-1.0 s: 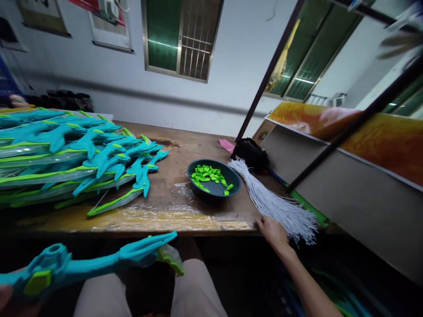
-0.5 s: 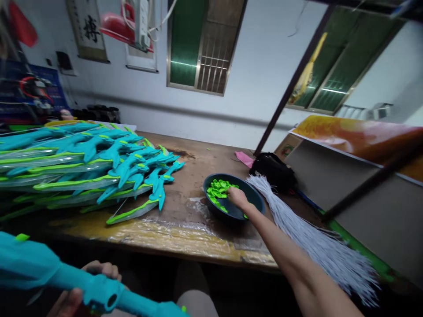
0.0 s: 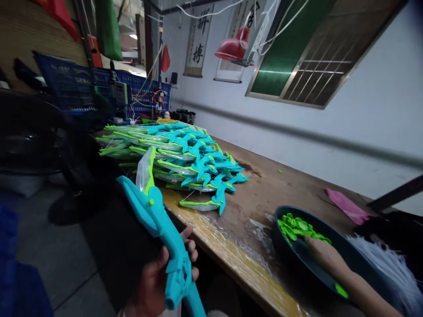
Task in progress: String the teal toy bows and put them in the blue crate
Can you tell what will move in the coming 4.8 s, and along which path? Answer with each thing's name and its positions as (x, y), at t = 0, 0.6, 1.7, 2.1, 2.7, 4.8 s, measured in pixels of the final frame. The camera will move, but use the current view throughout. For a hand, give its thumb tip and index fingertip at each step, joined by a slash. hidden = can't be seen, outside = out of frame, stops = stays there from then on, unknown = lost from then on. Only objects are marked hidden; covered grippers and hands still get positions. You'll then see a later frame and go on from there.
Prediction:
teal and green toy bow: (178, 275) (193, 313) (193, 308) (194, 311) outside outside
small green plastic clip: hidden outside outside (202, 308) outside hidden
left hand: (166, 245)/(188, 231) (202, 281)/(209, 275) (195, 267)/(211, 273) (199, 271)/(204, 281) outside/(206, 302) outside

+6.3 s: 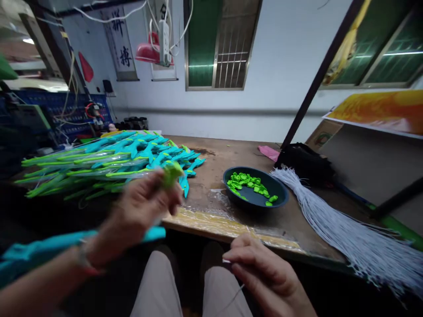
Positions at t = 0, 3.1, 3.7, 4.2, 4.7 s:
teal and green toy bow: (23, 260) (149, 315) (176, 304) outside outside
white bowstring: (237, 292) (180, 266) (170, 279) (104, 268) hidden
left hand: (186, 204)/(187, 205) (177, 274)/(179, 263) (108, 289)/(112, 295) (74, 275)/(90, 273) (65, 292)/(83, 291)
right hand: (233, 266)/(227, 268) (163, 231)/(173, 236) (132, 266)/(144, 267) (99, 267)/(111, 269) (82, 283)/(93, 289)

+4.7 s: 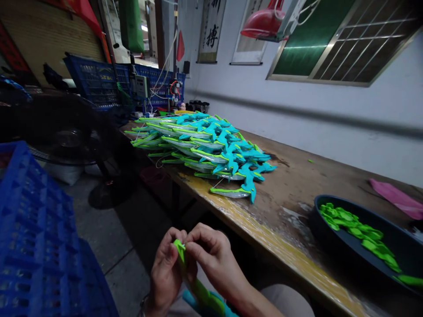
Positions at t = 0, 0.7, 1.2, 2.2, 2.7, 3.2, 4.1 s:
teal and green toy bow: (215, 306) (235, 315) outside (168, 287) (168, 291) (178, 282) (185, 278)
white bowstring: hidden hidden outside (164, 260) (164, 262) (164, 253) (189, 232)

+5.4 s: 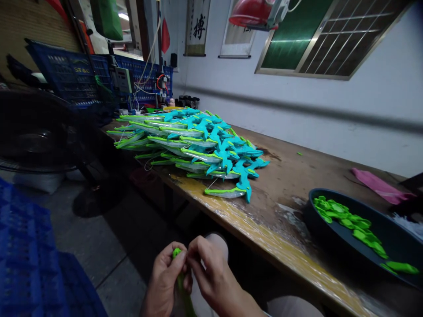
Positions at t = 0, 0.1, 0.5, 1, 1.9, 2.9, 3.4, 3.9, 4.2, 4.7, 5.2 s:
teal and green toy bow: (186, 306) (188, 306) (188, 309) outside outside outside outside outside outside stops
white bowstring: (256, 306) (264, 312) (256, 304) (256, 314) outside outside outside outside stops
left hand: (186, 250)/(186, 259) (186, 250)/(187, 258) (186, 248)/(183, 267) (185, 259)/(183, 272) (191, 263)/(192, 277) (188, 268)/(189, 284) (190, 265)/(189, 284) (196, 269)/(193, 278) (195, 271)/(192, 278) (195, 270)/(192, 278) (193, 266)/(190, 281)
right hand: (193, 256)/(191, 264) (194, 253)/(192, 261) (194, 256)/(185, 258) (192, 264)/(182, 264) (196, 267)/(191, 277) (193, 271)/(193, 279) (195, 275)/(190, 281) (194, 268)/(198, 278) (197, 267)/(196, 277) (196, 272)/(199, 286) (199, 269)/(198, 283)

